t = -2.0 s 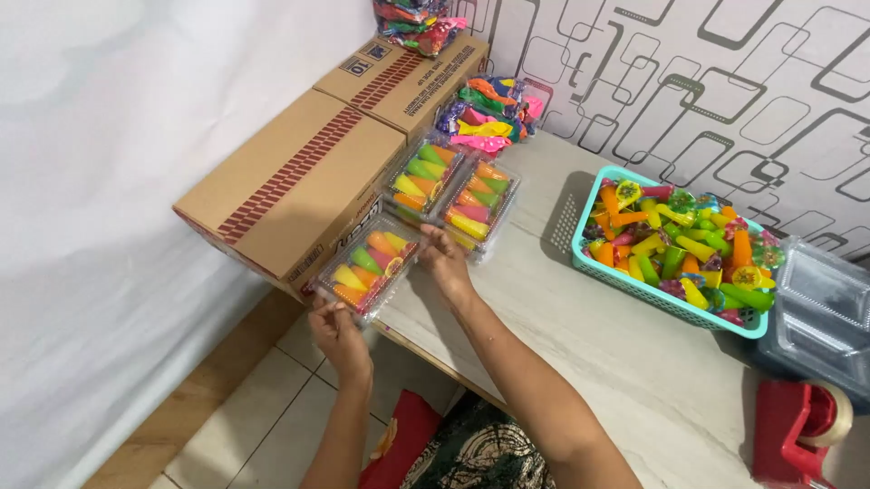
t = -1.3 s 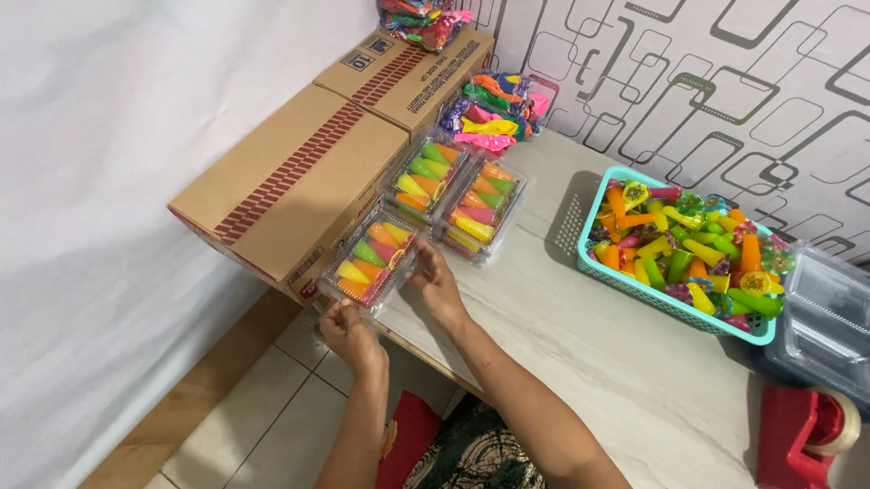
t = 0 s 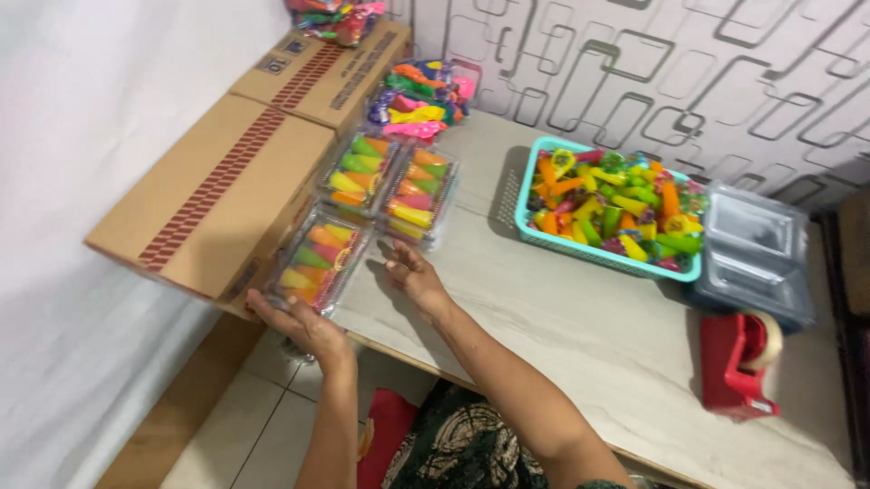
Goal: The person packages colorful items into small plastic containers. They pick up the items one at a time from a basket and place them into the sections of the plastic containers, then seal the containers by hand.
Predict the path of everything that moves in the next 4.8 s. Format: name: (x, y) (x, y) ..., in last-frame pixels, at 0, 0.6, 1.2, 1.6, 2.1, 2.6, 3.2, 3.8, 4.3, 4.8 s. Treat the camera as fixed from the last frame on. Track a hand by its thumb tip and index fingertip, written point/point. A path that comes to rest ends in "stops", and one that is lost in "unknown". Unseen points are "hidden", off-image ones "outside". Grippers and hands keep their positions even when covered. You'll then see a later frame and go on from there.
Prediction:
clear plastic clamshell container: hidden hidden hidden (762, 252) (761, 252) (769, 253) (791, 249) (769, 261) (638, 307) (591, 339)
clear plastic clamshell container: (754, 251) (754, 251) (754, 251) (754, 251) (753, 250) (759, 252) (779, 247) (758, 258) (631, 302) (585, 335)
left hand: (289, 293)/(255, 288) (516, 257)/(509, 231) (686, 263)/(686, 252) (699, 271)/(700, 273) (699, 265)/(698, 265) (725, 267)/(703, 257) (737, 260)/(733, 247) (655, 267)/(663, 254) (541, 298)/(542, 294) (510, 299)/(510, 303)
right hand: (388, 263)/(399, 242) (566, 266)/(569, 251) (794, 292)/(802, 276) (821, 313)/(829, 300) (825, 320)/(824, 314) (833, 319)/(833, 314) (845, 309)/(853, 309) (846, 293)/(857, 288) (691, 339)/(696, 337) (632, 390)/(644, 383)

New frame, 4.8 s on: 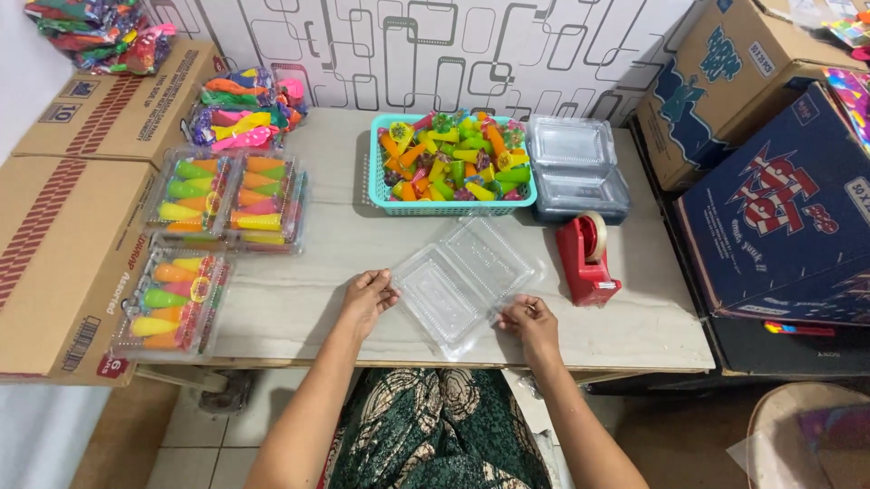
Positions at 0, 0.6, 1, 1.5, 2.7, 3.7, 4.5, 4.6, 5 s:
clear plastic clamshell container: (462, 281) (460, 282) (463, 279) (469, 281) (475, 279) (479, 281) stops
clear plastic clamshell container: (462, 280) (460, 280) (463, 277) (468, 279) (474, 277) (479, 278) stops
left hand: (388, 272)/(390, 276) (402, 285)/(395, 273) (411, 284)/(405, 271) (418, 282)/(413, 270) (408, 249)/(403, 250) (411, 274)/(415, 263) (419, 273)/(419, 258) stops
right hand: (506, 312)/(516, 302) (512, 310)/(539, 298) (428, 300)/(428, 289) (425, 291)/(426, 283) (436, 286)/(435, 277) (446, 323)/(452, 309) (440, 306)/(441, 296) (442, 305)/(442, 294) (446, 298)/(443, 289)

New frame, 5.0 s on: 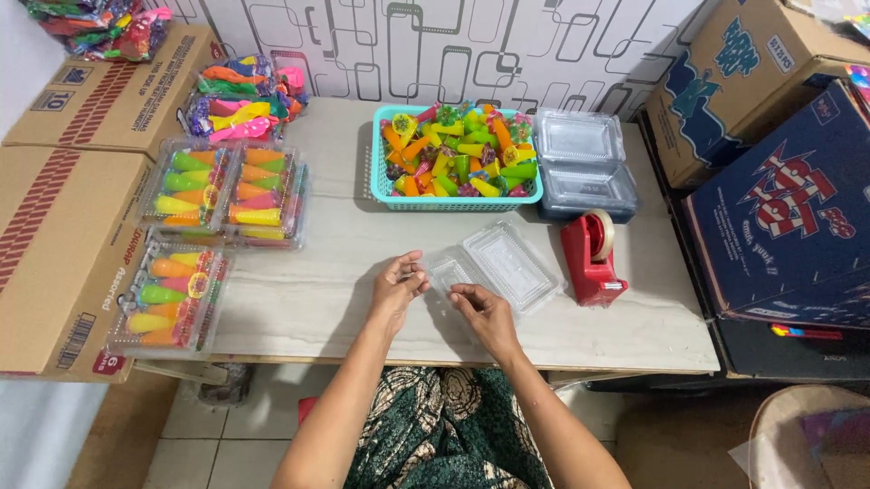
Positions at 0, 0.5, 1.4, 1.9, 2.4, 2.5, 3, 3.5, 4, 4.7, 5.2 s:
clear plastic clamshell container: (487, 281) (475, 279) (476, 282) (476, 282) (476, 282) (476, 282) (476, 282) (476, 282) (476, 282) (469, 279) (459, 273)
clear plastic clamshell container: (487, 278) (473, 269) (487, 275) (528, 267) (606, 157) (607, 148) (588, 161) stops
left hand: (423, 273)/(419, 253) (407, 282)/(403, 267) (430, 261)/(431, 238) (461, 251)/(451, 240) (547, 187)/(545, 174) (559, 181)/(560, 167) (561, 188)/(558, 172) (565, 194)/(557, 178) (476, 233)/(472, 215) (419, 287)/(409, 262) (396, 268)/(391, 255)
right hand: (450, 297)/(447, 289) (461, 282)/(459, 274) (549, 303)/(544, 306) (565, 281)/(597, 255) (658, 195)/(673, 187) (661, 184)/(672, 170) (637, 189)/(642, 174) (627, 192)/(631, 183) (591, 210)/(587, 204) (516, 273)/(520, 266) (531, 281)/(530, 273)

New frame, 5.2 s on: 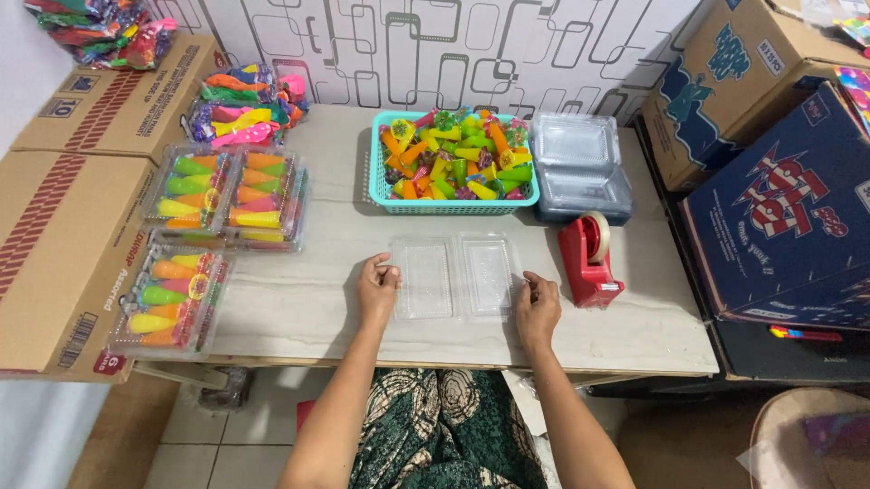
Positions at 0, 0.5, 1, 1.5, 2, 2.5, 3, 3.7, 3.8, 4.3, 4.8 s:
yellow jelly cone: (481, 190) (481, 190) (481, 190) (481, 190) (474, 191) (479, 184) (433, 289) (425, 310) (426, 308) (425, 298) (427, 288)
left hand: (393, 272)/(388, 259) (390, 270)/(388, 258) (380, 256)/(379, 248) (416, 180)/(420, 166) (423, 193)/(430, 177) (445, 215)/(444, 187) (423, 302)/(427, 281) (413, 330)/(418, 306) (412, 330)/(420, 304) (414, 315)/(422, 292) (420, 313)/(425, 279)
right hand: (527, 284)/(526, 276) (530, 287)/(525, 279) (537, 284)/(531, 274) (486, 180)/(476, 169) (472, 193)/(480, 171) (491, 183)/(496, 171) (451, 297)/(448, 285) (436, 328)/(436, 309) (436, 326)/(438, 307) (435, 314)/(439, 297) (432, 308)/(437, 285)

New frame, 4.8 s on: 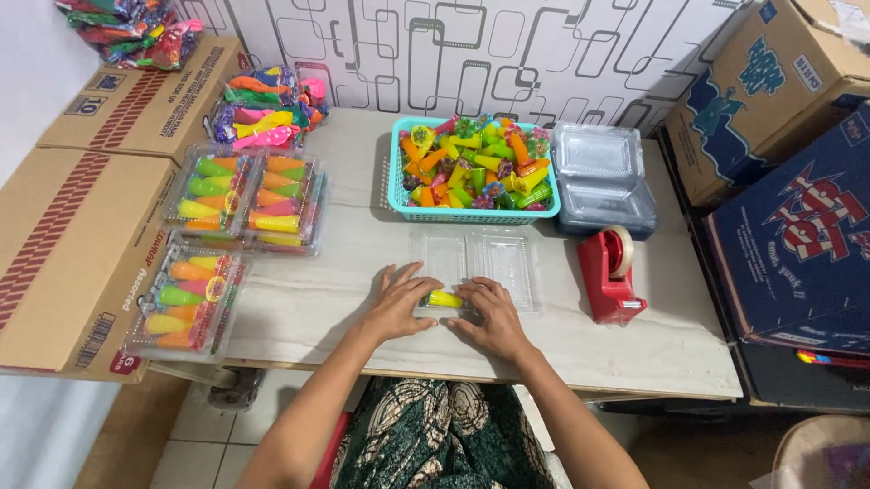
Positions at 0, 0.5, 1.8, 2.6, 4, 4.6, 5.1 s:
pink jelly cone: hidden hidden (486, 201) (451, 288) stops
left hand: (435, 324)/(442, 290) (446, 261)/(449, 236) (467, 211)/(478, 183) (436, 311)/(442, 281) (423, 241)/(435, 226) (450, 209)/(459, 196) (478, 204)/(484, 198)
right hand: (449, 321)/(455, 297) (498, 249)/(499, 242) (501, 199)/(500, 194) (462, 302)/(463, 282) (481, 241)/(473, 230) (496, 204)/(496, 194) (510, 199)/(504, 189)

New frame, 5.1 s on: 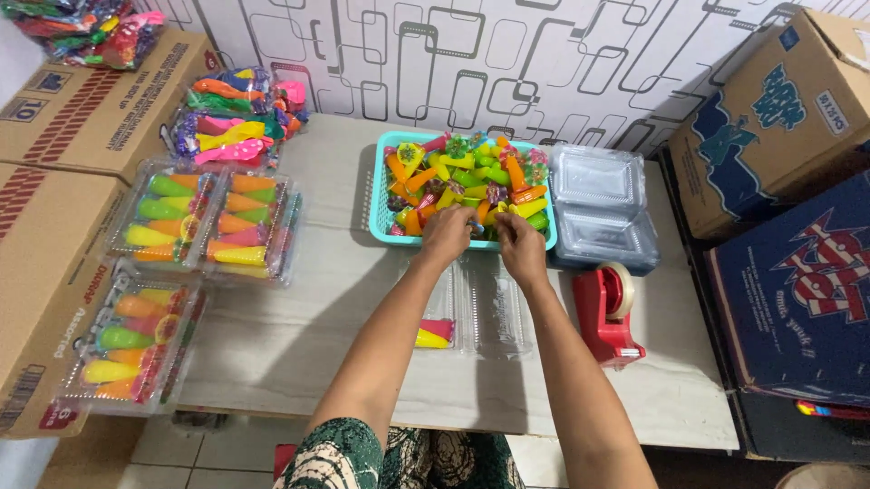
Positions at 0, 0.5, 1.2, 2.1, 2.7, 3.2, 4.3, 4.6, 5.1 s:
orange jelly cone: (483, 211) (482, 215) (463, 270) (427, 310) stops
left hand: (468, 228)/(475, 221) (468, 225)/(471, 225) (443, 278)/(448, 269) (421, 315)/(427, 304) (432, 333)/(431, 307) (423, 350)/(428, 308) (442, 220)/(451, 204) (445, 220)/(454, 208) (443, 215)/(444, 209)
right hand: (503, 225)/(497, 213) (503, 228)/(498, 216) (469, 270)/(469, 252) (431, 348)/(437, 303) (429, 360)/(438, 308) (430, 357)/(438, 310) (488, 227)/(476, 215) stops

